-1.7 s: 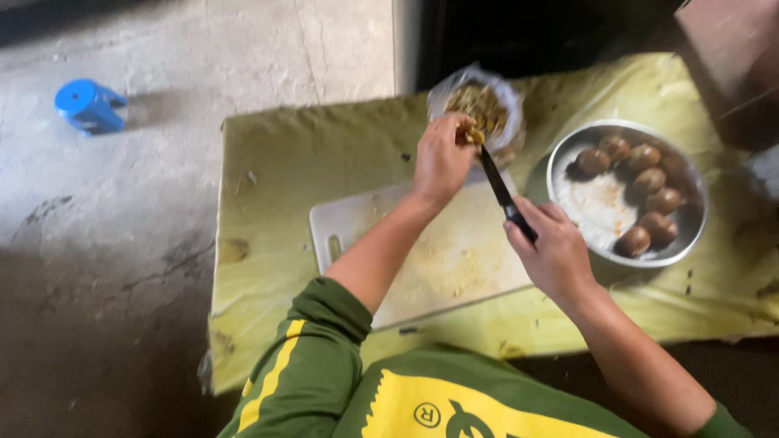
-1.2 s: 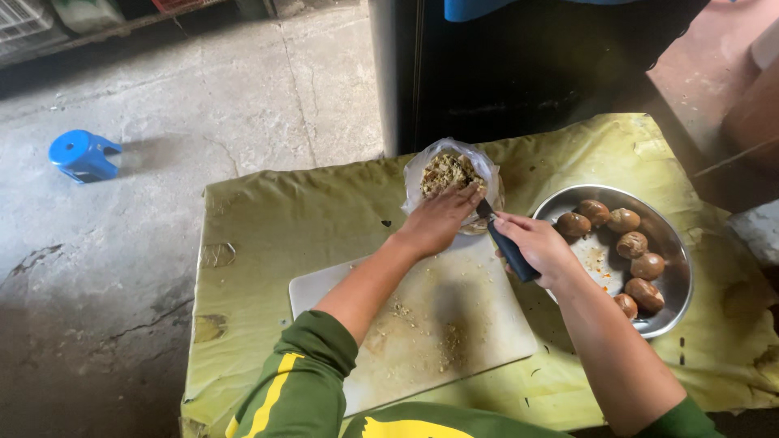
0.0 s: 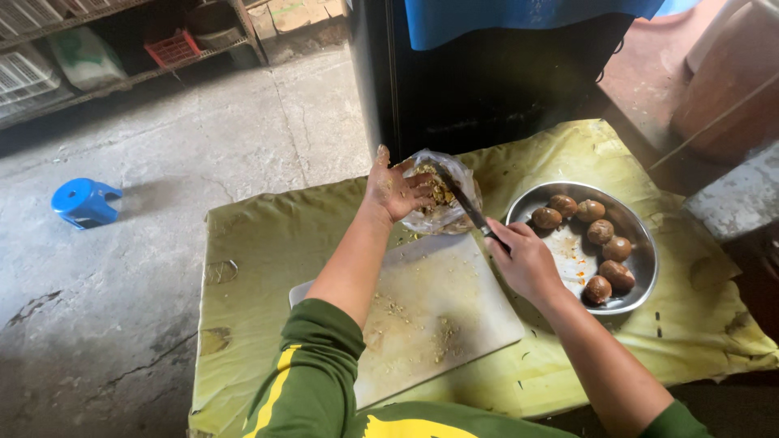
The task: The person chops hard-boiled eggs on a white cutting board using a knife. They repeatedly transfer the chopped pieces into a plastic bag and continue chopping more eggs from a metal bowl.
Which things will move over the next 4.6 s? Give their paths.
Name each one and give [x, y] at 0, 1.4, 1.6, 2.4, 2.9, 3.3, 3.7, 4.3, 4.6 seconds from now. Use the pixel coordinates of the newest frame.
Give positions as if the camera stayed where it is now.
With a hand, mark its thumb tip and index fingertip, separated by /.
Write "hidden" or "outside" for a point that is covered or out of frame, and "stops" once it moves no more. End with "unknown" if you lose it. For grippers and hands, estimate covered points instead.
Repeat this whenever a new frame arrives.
black-handled kitchen knife: [471, 212] [633, 291] [624, 288] [633, 292] [524, 313] [468, 318] [459, 335] [435, 320] [433, 321]
brown hard-boiled egg: [590, 211] [551, 215] [542, 238] [468, 262] [414, 279] [387, 297] [399, 296] stops
brown hard-boiled egg: [600, 231] [556, 237] [552, 260] [560, 266] hidden hidden hidden hidden hidden
left hand: [382, 145]/[416, 159] [538, 239]/[552, 228] [528, 269]/[541, 249] [560, 278]/[555, 255] [414, 288]/[407, 277] [389, 317]/[390, 287] [397, 306]/[412, 280] [396, 307]/[413, 286] [398, 311]/[415, 286]
right hand: [489, 240]/[490, 219] [655, 325]/[642, 303] [647, 321]/[634, 299] [651, 322]/[639, 301] [546, 340]/[535, 319] [489, 355]/[485, 325] [490, 373]/[473, 337] [466, 360]/[446, 319] [459, 357]/[442, 319]

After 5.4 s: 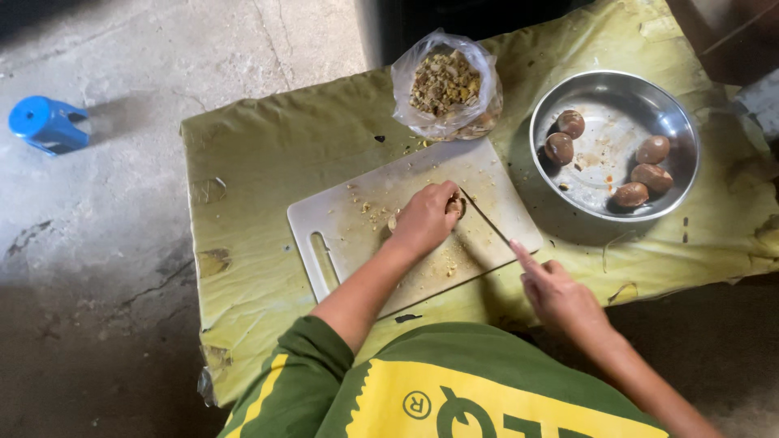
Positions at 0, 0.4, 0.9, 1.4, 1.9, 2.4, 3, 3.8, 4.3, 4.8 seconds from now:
black-handled kitchen knife: [500, 235] [492, 242] [488, 237] [484, 238] [505, 231] [497, 240] stops
brown hard-boiled egg: [453, 207] [455, 208] [455, 202] [457, 202] [477, 203] [472, 202] stops
left hand: [455, 208]/[453, 197] [458, 213]/[455, 199] [455, 213]/[454, 198] [455, 214]/[453, 197] [477, 217]/[476, 195] [471, 212]/[471, 198] [470, 211]/[470, 196] [468, 214]/[469, 197] stops
right hand: [525, 282]/[516, 243] [513, 291]/[503, 249] [509, 287]/[500, 246] [505, 287]/[496, 246] [521, 273]/[519, 235] [512, 281]/[508, 242] stops

